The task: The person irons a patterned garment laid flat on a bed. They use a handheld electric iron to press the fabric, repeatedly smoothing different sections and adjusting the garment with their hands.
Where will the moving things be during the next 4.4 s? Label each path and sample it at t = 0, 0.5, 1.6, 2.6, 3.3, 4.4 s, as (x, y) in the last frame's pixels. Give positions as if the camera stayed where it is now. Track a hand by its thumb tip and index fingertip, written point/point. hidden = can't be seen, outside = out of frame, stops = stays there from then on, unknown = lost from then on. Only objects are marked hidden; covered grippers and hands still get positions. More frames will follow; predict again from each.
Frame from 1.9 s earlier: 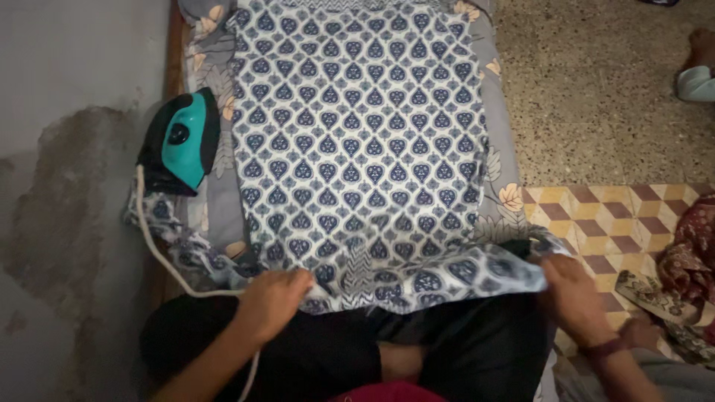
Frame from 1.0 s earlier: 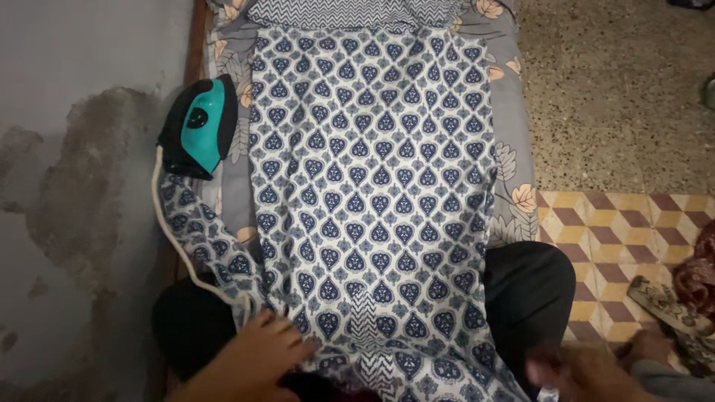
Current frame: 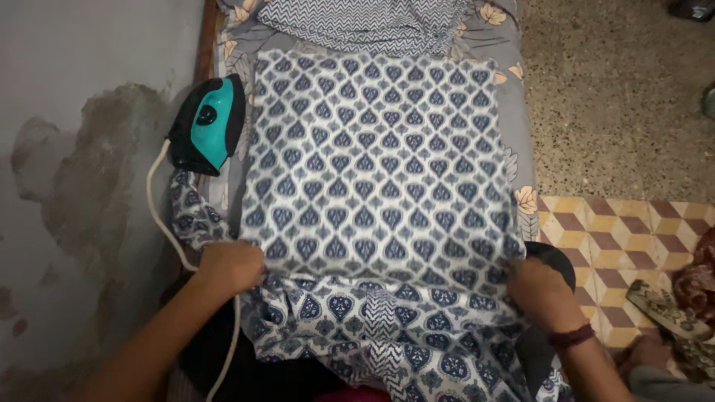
blue and white patterned garment: (380, 240) (364, 218) (359, 213) (354, 207) (363, 215) (371, 220)
left hand: (255, 267)/(249, 267) (295, 213)/(278, 202) (289, 91)/(248, 77) (286, 87)/(270, 70) (289, 155)/(268, 137) (246, 192)/(233, 199)
right hand: (514, 270)/(513, 268) (465, 198)/(471, 186) (478, 91)/(500, 91) (475, 86)/(492, 75) (451, 144)/(468, 128) (488, 202)/(497, 208)

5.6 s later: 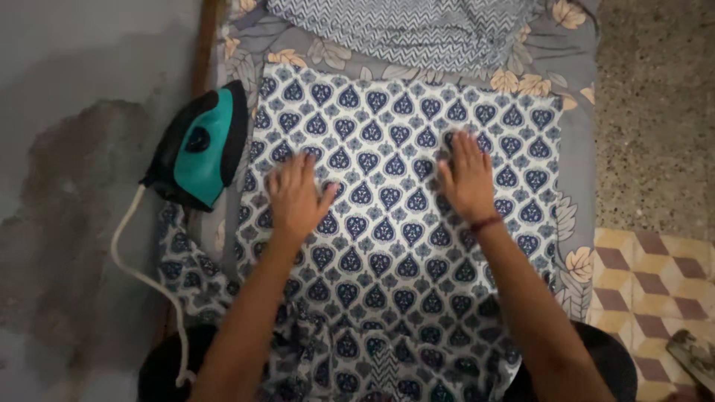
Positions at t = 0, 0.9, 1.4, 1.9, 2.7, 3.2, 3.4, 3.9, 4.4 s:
teal and black electric iron: (200, 146) (200, 146) (200, 146) (200, 146) (210, 138) (311, 245) (314, 237) (315, 170) (317, 154)
left hand: (335, 182)/(311, 154) (353, 107)/(340, 73) (354, 103)/(334, 64) (282, 110)/(282, 74) (216, 335)/(182, 295) outside/(303, 397) (289, 331)/(285, 326) (326, 262)/(316, 265) (354, 300)/(368, 301)
right hand: (439, 162)/(455, 135) (397, 108)/(402, 81) (391, 87)/(400, 63) (328, 110)/(332, 84) (173, 133)/(183, 117) (314, 266)/(272, 228) (323, 251)/(283, 223) (322, 164)/(289, 143) (325, 146)/(294, 121)

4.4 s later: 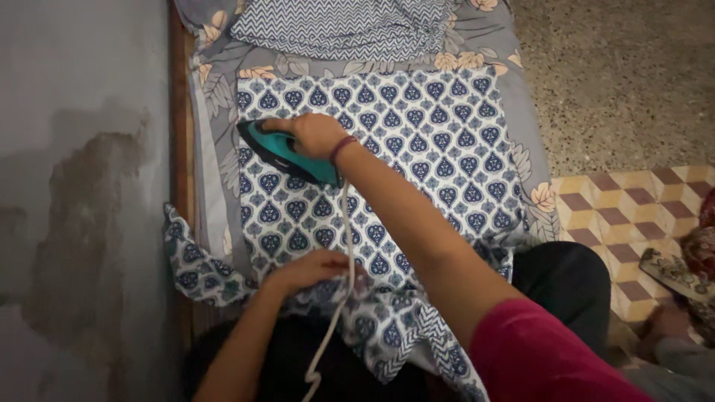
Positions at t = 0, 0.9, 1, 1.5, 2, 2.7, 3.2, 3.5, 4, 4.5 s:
teal and black electric iron: (290, 152) (304, 170) (313, 185) (331, 136) (346, 144) (357, 117) (370, 148) (372, 124) (386, 134) (393, 125)
left hand: (351, 274)/(364, 274) (291, 390)/(312, 386) (290, 374)/(299, 366) (324, 240)/(277, 190) (351, 268)/(356, 258) (264, 365)/(268, 353) (232, 266)/(226, 278) (245, 229)/(219, 220) (369, 275)/(364, 220) (354, 278)/(300, 217)
right hand: (297, 143)/(263, 125) (306, 164)/(273, 146) (318, 181)/(285, 165) (335, 124)/(311, 99) (351, 135)/(328, 109) (368, 109)/(352, 77) (383, 145)/(363, 114) (381, 117)/(366, 89) (398, 130)/(381, 98) (404, 118)/(390, 90)

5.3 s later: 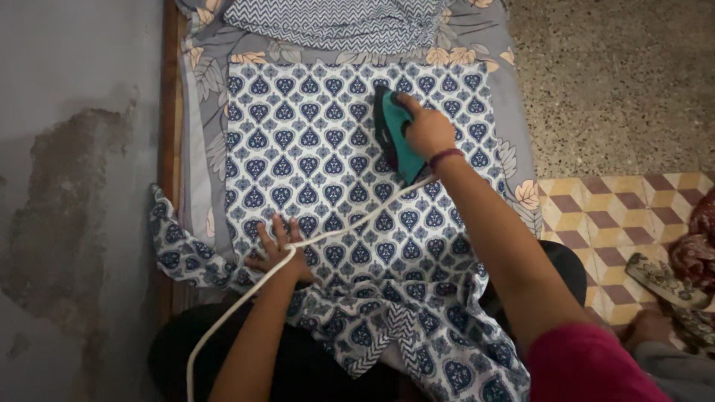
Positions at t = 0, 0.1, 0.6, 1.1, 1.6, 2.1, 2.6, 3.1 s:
teal and black electric iron: (400, 134) (400, 128) (403, 110) (415, 153) (424, 105) (428, 150) (442, 105) (440, 136)
left hand: (322, 283)/(291, 219) (325, 281)/(291, 219) (331, 278)/(291, 223) (333, 276)/(292, 222) (332, 271)/(294, 219) stops
right hand: (412, 127)/(400, 98) (413, 119)/(400, 90) (415, 99)/(403, 69) (425, 147)/(417, 116) (432, 95)/(426, 65) (441, 146)/(433, 113) (456, 92)/(449, 66) (452, 127)/(447, 99)

